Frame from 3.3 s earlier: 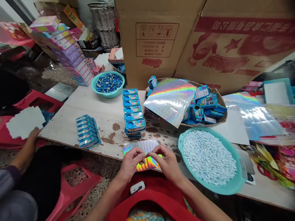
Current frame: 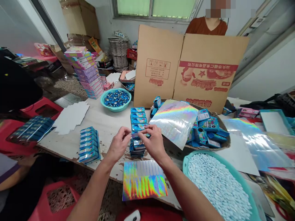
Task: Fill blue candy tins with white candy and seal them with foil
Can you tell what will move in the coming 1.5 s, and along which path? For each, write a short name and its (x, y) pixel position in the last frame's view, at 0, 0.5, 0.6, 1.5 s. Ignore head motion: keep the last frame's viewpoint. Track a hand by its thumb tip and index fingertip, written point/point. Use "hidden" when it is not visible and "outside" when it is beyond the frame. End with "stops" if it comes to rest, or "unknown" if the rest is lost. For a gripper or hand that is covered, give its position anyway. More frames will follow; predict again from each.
left hand: (131, 135)/(131, 135) (130, 132)/(130, 132) (131, 130)/(131, 131) (129, 133)/(129, 130)
right hand: (140, 134)/(140, 136) (145, 128)/(146, 131) (147, 127)/(146, 129) (143, 132)/(146, 130)

